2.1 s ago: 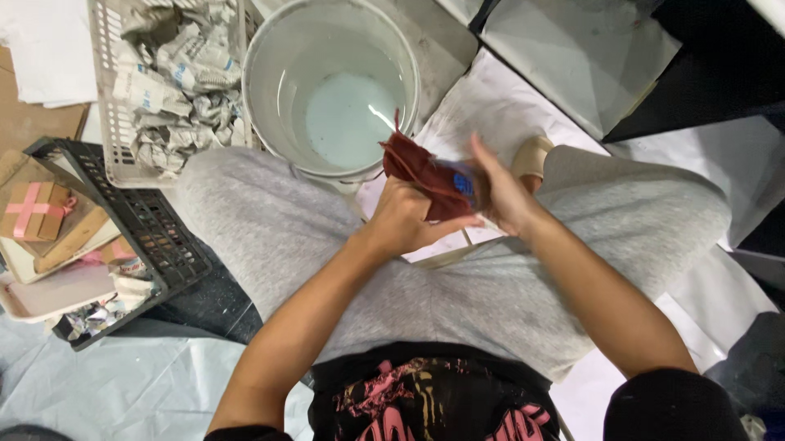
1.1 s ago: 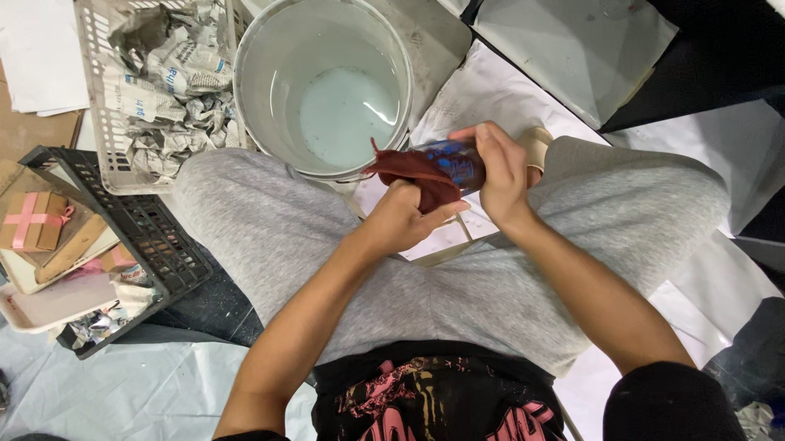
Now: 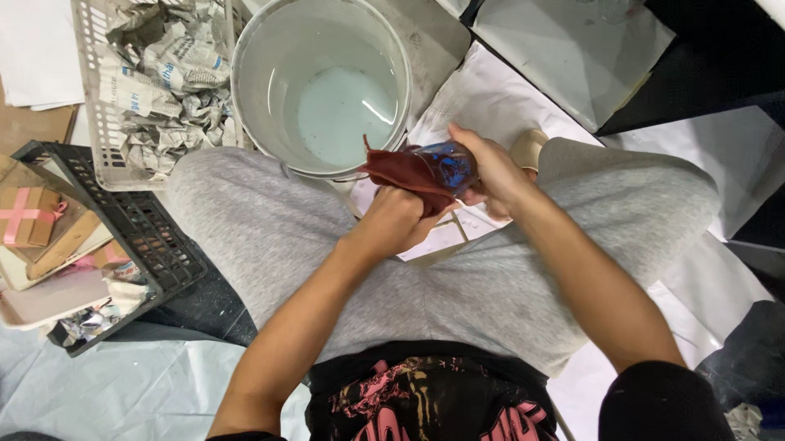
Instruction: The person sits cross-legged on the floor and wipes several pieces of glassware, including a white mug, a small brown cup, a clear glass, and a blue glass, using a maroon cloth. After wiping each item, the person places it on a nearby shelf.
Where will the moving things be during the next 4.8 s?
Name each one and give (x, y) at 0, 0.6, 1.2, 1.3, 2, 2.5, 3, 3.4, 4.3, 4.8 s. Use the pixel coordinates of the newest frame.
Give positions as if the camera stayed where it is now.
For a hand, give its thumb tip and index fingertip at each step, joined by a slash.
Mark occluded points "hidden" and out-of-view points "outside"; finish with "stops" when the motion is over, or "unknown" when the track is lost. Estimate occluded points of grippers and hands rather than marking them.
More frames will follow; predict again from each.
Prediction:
maroon cloth: (407, 175) (404, 168) (424, 208) (424, 208) (401, 163) (407, 192) (392, 149) (414, 177) (388, 154) (421, 148)
glass tumbler with blue print: (449, 168) (437, 152) (439, 166) (442, 167) (447, 160) (441, 177) (438, 156) (446, 151) (425, 141) (682, 61)
left hand: (451, 211)/(440, 202) (444, 191)/(439, 191) (409, 157)/(420, 147) (411, 162)/(424, 153) (455, 208)/(441, 191) (404, 145)/(448, 160) (447, 179)/(450, 166) (410, 142)/(424, 154) (368, 113)/(401, 97) (426, 213)/(433, 190)
right hand: (459, 121)/(442, 155) (464, 125)/(451, 123) (439, 183)/(444, 137) (441, 175)/(443, 138) (469, 118)/(452, 140) (461, 160)/(451, 140) (470, 131)/(449, 131) (474, 121)/(454, 122) (427, 181)/(442, 149) (602, 106)/outside

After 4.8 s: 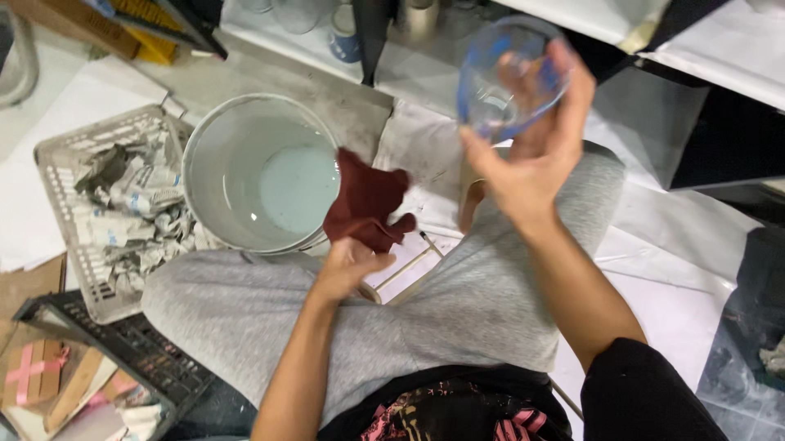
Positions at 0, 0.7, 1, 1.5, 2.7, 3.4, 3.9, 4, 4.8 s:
maroon cloth: (365, 202) (393, 225) (395, 236) (393, 238) (393, 228) (375, 229) (377, 216) (383, 217) (373, 206)
glass tumbler with blue print: (512, 80) (595, 3) (583, 12) (687, 174) (583, 3) outside outside stops
left hand: (388, 255)/(388, 233) (398, 249)/(403, 193) (435, 256)/(433, 224) (429, 272)/(394, 213) (430, 256)/(418, 218) (371, 224)/(360, 195) (379, 230)/(367, 211) (383, 229)/(373, 210) (387, 226)/(383, 202)
right hand: (462, 133)/(556, 59) (561, 25)/outside (548, 43)/outside (657, 186)/outside (573, 2)/outside (581, 27)/(612, 3) (470, 33)/outside (481, 27)/outside (460, 94)/(473, 75)

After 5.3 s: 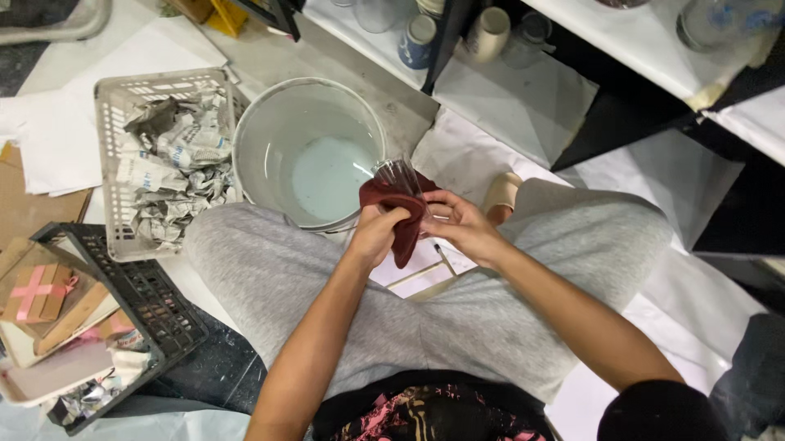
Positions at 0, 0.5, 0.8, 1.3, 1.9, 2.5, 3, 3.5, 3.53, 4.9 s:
maroon cloth: (399, 211) (382, 208) (388, 202) (428, 195) (424, 210) (431, 227) (432, 197) (436, 194) (436, 194) (419, 215)
slim clear glass with red sticker: (400, 181) (371, 183) (392, 206) (421, 207) (416, 219) (433, 222) (424, 209) stops
left hand: (406, 209)/(408, 191) (402, 196)/(400, 190) (428, 219)/(415, 211) (434, 227)/(412, 187) (429, 237)/(413, 207) (424, 241)/(441, 231) (428, 230)/(419, 204) (425, 220)/(416, 199) (430, 222)/(419, 203) (427, 220)/(412, 193)
right hand: (427, 220)/(419, 201) (418, 217)/(413, 210) (416, 221)/(421, 174) (447, 175)/(451, 170) (418, 230)/(425, 222) (461, 217)/(457, 206) (441, 216)/(444, 207) (425, 206)/(432, 205) (424, 207)/(431, 208) (433, 239)/(430, 224)

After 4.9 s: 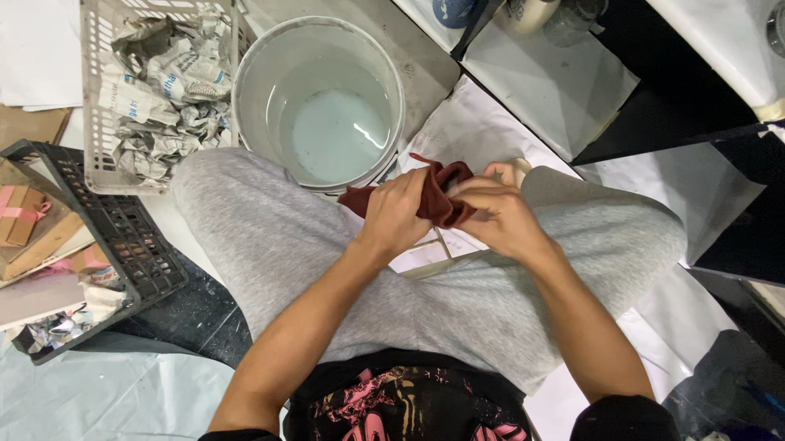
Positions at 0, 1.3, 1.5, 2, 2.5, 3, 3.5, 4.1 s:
maroon cloth: (435, 196) (461, 169) (445, 176) (443, 198) (452, 189) (454, 201) (462, 199) (464, 208)
slim clear glass with red sticker: (444, 190) (473, 185) (460, 192) (459, 178) (461, 182) (460, 188) (454, 177) (458, 185)
left hand: (442, 203)/(431, 172) (355, 120)/(363, 143) (401, 141)/(433, 144) (425, 166)/(442, 182) (445, 196)/(446, 167) (420, 158)/(447, 191) (405, 147)/(440, 166) (442, 190)/(440, 179)
right hand: (448, 224)/(447, 208) (475, 196)/(491, 192) (472, 212)/(485, 196) (466, 196)/(472, 185) (484, 190)/(474, 186) (492, 203)/(488, 186) (484, 196)/(479, 178) (475, 221)/(460, 191)

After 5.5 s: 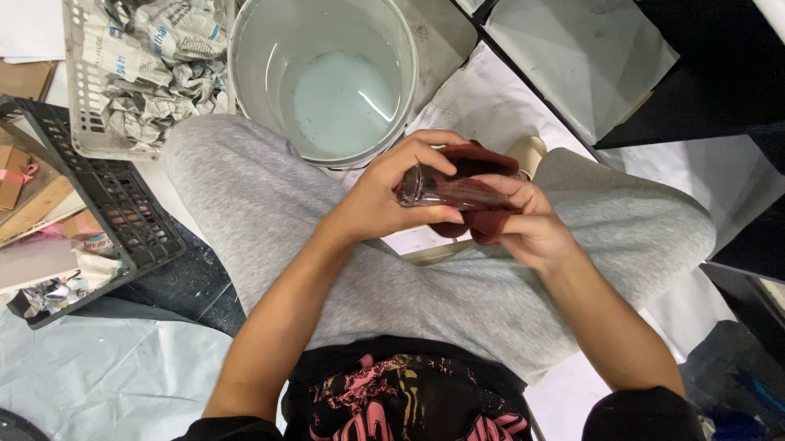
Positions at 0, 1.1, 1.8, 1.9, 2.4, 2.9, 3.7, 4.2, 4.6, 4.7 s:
maroon cloth: (481, 196) (461, 188) (478, 194) (478, 194) (478, 199) (474, 173) (514, 203) (554, 175) (543, 201) (546, 200)
slim clear glass with red sticker: (451, 190) (469, 170) (458, 182) (458, 182) (455, 176) (465, 154) (475, 211) (473, 166) (543, 165) (560, 165)
left hand: (455, 221)/(448, 173) (423, 147)/(435, 151) (452, 201)/(442, 162) (451, 203)/(442, 163) (448, 201)/(439, 156) (442, 152)/(439, 164) (432, 225)/(459, 217) (444, 202)/(455, 176) (470, 196)/(483, 149) (484, 197)/(498, 151)
right hand: (485, 222)/(465, 184) (476, 204)/(471, 174) (490, 218)/(465, 175) (491, 215)/(468, 172) (484, 213)/(459, 171) (490, 166)/(488, 151) (546, 144)/(521, 136) (601, 144)/(552, 120) (518, 207)/(535, 123) (512, 202)/(540, 135)

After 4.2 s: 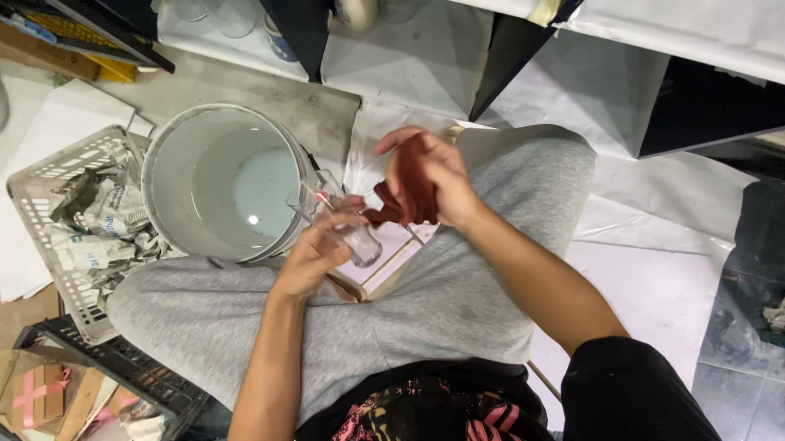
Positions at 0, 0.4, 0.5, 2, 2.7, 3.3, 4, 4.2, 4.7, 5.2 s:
maroon cloth: (407, 190) (402, 218) (411, 213) (463, 110) (443, 90) (402, 111) (380, 228) (375, 241) (337, 203) (258, 228)
slim clear glass with red sticker: (336, 220) (366, 199) (384, 189) hidden hidden (494, 32) (494, 32) (494, 32) (494, 32) hidden
left hand: (351, 251)/(359, 223) (374, 234)/(362, 193) (385, 229)/(375, 187) (481, 64)/(480, 60) (453, 43)/(455, 41) (395, 118)/(394, 102) (380, 220)/(395, 211) (391, 244)/(407, 211) (245, 212)/(317, 186) (221, 223)/(237, 190)
right hand: (418, 151)/(383, 149) (377, 237)/(359, 164) (377, 233)/(375, 168) (451, 79)/(489, 31) (442, 64)/(465, 15) (410, 92)/(405, 75) (404, 160)/(403, 155) (393, 171)/(387, 168) (358, 142)/(350, 143) (310, 150)/(299, 148)

